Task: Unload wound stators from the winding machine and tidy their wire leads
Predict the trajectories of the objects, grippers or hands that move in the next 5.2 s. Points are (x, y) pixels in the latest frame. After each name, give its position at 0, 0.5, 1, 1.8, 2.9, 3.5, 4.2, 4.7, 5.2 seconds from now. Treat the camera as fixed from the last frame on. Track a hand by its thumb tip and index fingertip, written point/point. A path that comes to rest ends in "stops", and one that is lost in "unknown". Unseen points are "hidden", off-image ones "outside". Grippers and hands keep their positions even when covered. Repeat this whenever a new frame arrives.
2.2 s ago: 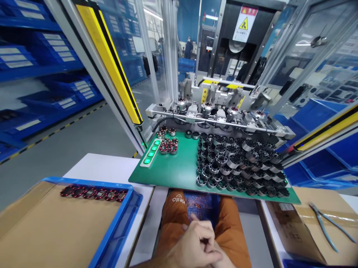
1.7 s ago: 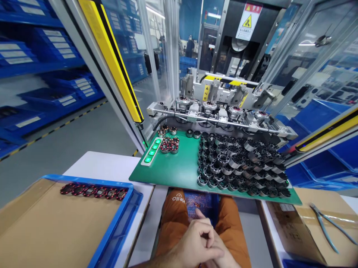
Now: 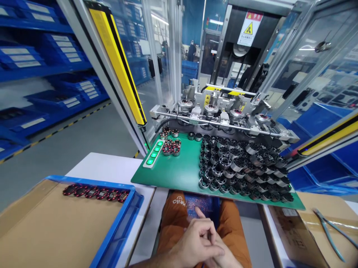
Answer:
left hand: (218, 259)/(210, 244) (217, 241)/(206, 228) (211, 229)/(207, 247) (210, 246)/(209, 252) (191, 186)/(191, 192) (134, 171)/(143, 170) (133, 170)/(145, 166) (142, 170)/(148, 167) unknown
right hand: (205, 235)/(195, 216) (199, 223)/(202, 204) (195, 224)/(204, 202) (202, 243)/(189, 222) (263, 221)/(247, 231) (303, 211)/(288, 212) (295, 197)/(283, 183) (299, 197)/(284, 181) (297, 198)/(284, 184)

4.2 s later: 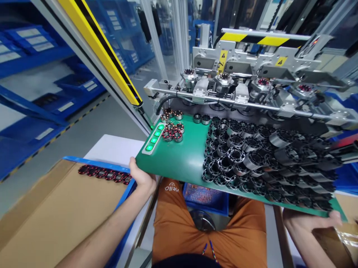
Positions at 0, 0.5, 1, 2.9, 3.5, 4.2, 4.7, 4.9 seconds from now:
left hand: (131, 155)/(145, 151) (141, 156)/(147, 153) unknown
right hand: (339, 211)/(317, 185) (345, 211)/(321, 182) (340, 209)/(318, 185) (323, 198)/(316, 198) (326, 200)/(316, 196) (326, 198)/(322, 197) (326, 203)/(321, 201) (326, 203)/(321, 201)

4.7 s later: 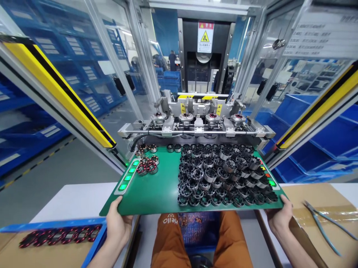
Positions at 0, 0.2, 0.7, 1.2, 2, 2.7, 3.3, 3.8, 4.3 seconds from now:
left hand: (123, 197)/(123, 196) (123, 197)/(122, 195) (109, 201)/(122, 192) (117, 198)/(121, 194) stops

